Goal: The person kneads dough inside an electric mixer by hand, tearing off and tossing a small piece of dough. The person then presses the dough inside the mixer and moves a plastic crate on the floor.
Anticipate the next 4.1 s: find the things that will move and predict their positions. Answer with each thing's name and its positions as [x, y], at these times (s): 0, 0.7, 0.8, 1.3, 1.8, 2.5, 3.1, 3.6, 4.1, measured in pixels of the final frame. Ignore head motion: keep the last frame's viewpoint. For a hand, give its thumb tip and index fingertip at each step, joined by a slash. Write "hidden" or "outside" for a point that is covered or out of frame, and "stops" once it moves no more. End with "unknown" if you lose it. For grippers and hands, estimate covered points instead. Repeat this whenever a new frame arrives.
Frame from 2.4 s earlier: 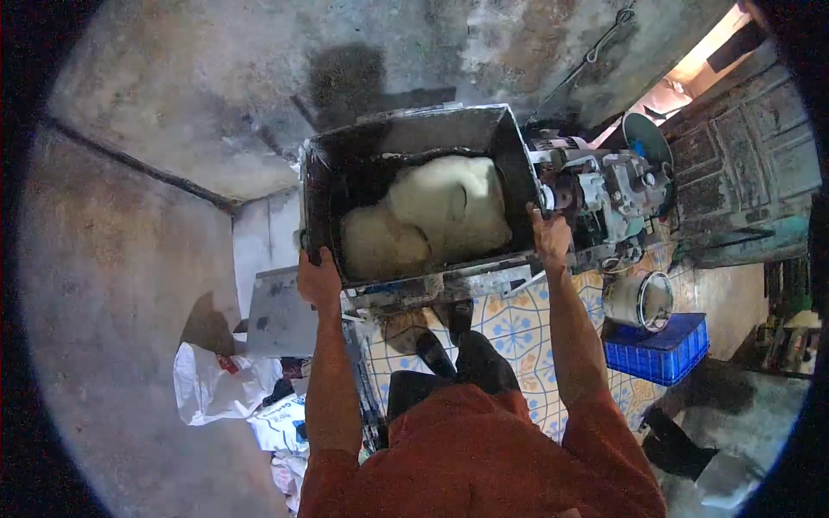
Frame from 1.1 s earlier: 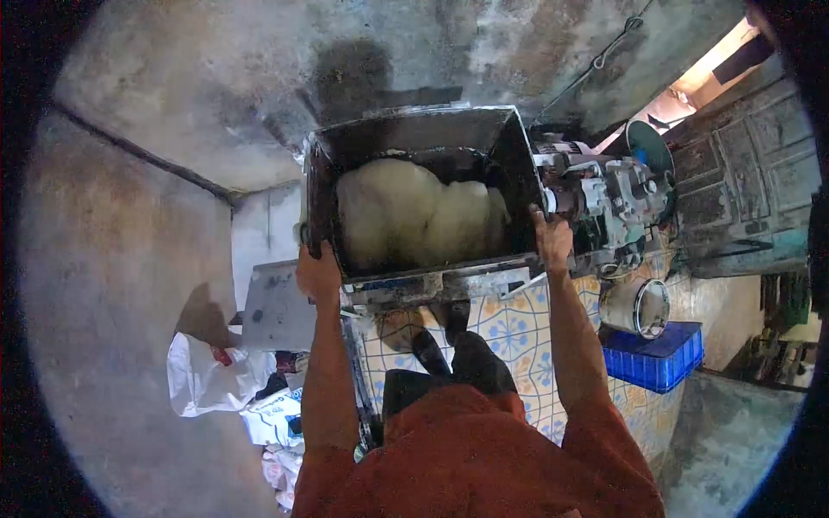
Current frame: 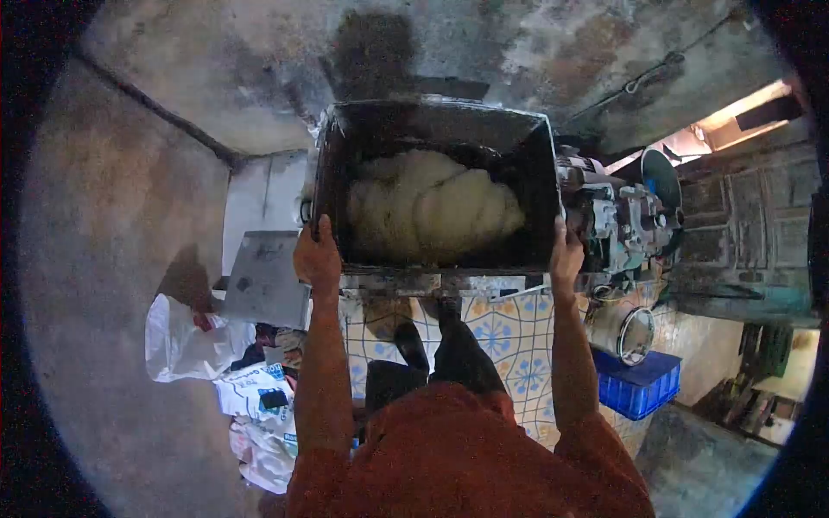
large pale dough mass: [431, 206] [413, 198] [426, 206] [420, 204] [427, 203] [424, 211] [414, 207] [421, 207] [418, 202]
right hand: [563, 215]/[558, 227] [459, 193]/[468, 158] [456, 228]/[450, 196] [501, 191]/[504, 186] [474, 218]/[465, 194] [461, 194]/[461, 192] [465, 209]/[469, 189] [484, 184]/[490, 174] [485, 221]/[477, 195]

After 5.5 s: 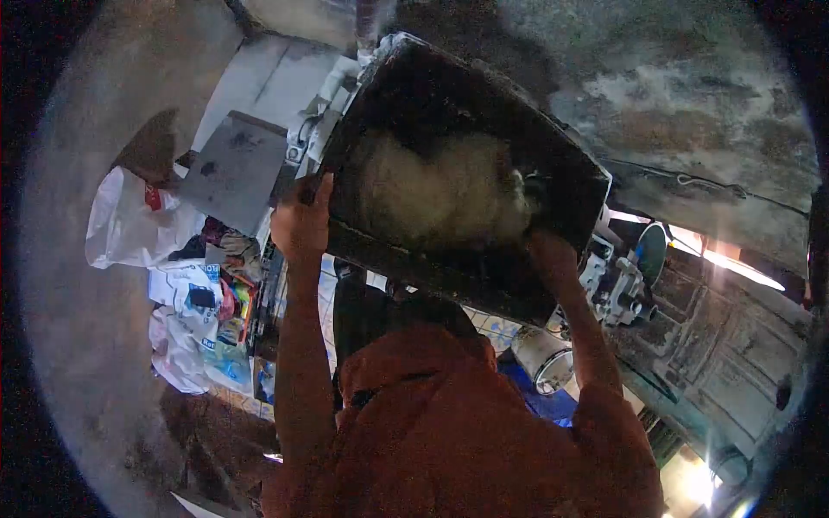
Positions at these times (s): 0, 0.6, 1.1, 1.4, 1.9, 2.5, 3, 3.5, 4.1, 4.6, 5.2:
right hand: [528, 242]/[535, 238] [478, 221]/[470, 201] [491, 254]/[493, 247] [443, 223]/[434, 210] [534, 228]/[536, 219] [508, 249]/[507, 236] [443, 234]/[430, 216] [515, 212]/[515, 182] [503, 205]/[497, 175] [506, 246]/[508, 231] [536, 195]/[537, 179]

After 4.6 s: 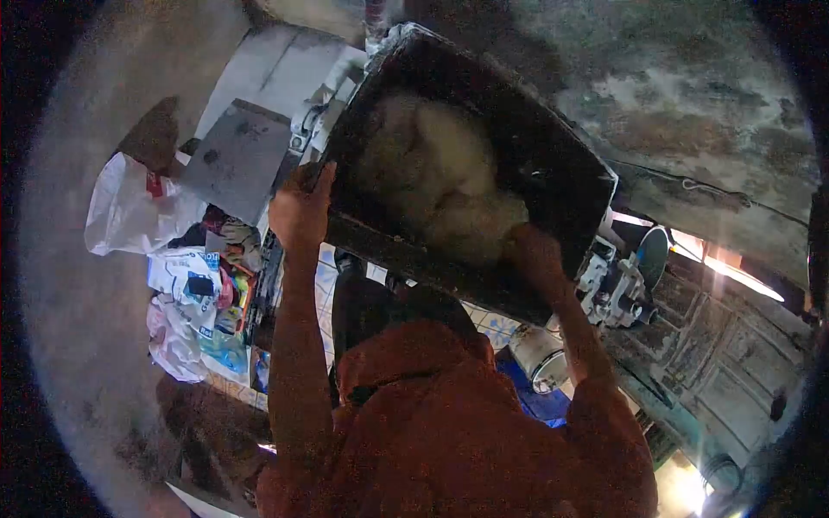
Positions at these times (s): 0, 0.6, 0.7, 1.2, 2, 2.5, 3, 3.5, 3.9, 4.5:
right hand: [509, 242]/[511, 227] [542, 191]/[543, 175] [530, 219]/[532, 207] [460, 210]/[444, 185] [629, 201]/[645, 178] [546, 222]/[561, 193] [528, 222]/[533, 197] [487, 226]/[476, 193] [526, 222]/[521, 214] [526, 265]/[531, 256]

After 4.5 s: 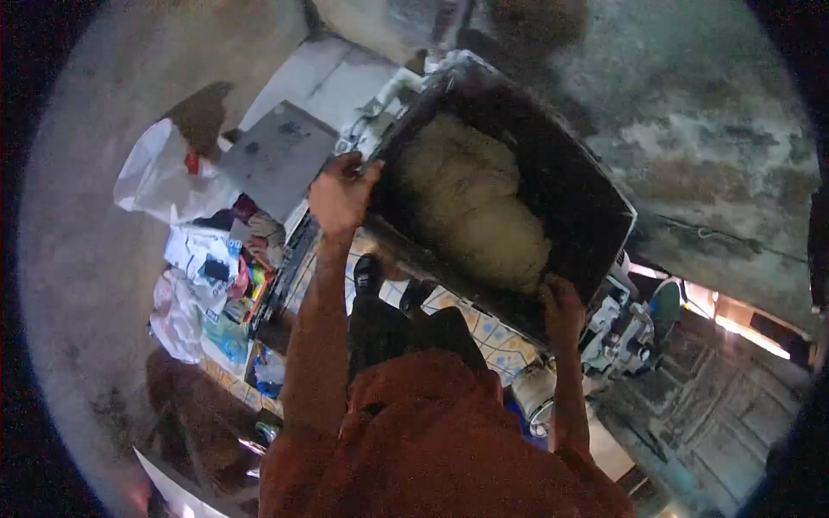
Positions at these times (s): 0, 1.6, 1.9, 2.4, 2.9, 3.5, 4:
blue plastic crate: [518, 417] [518, 417] [518, 417] [518, 417] [518, 417] [523, 477] [490, 474]
left hand: [380, 162]/[355, 154] [384, 471]/[395, 468] [364, 467]/[375, 462] [410, 461]/[416, 455] [505, 474]/[509, 469] [516, 477]/[535, 478] [498, 472]/[515, 475]
right hand: [545, 285]/[550, 277] [354, 334]/[360, 326] [307, 345]/[312, 335] [249, 405]/[247, 394] [332, 433]/[325, 432] [355, 469]/[349, 463] [332, 445]/[325, 435]

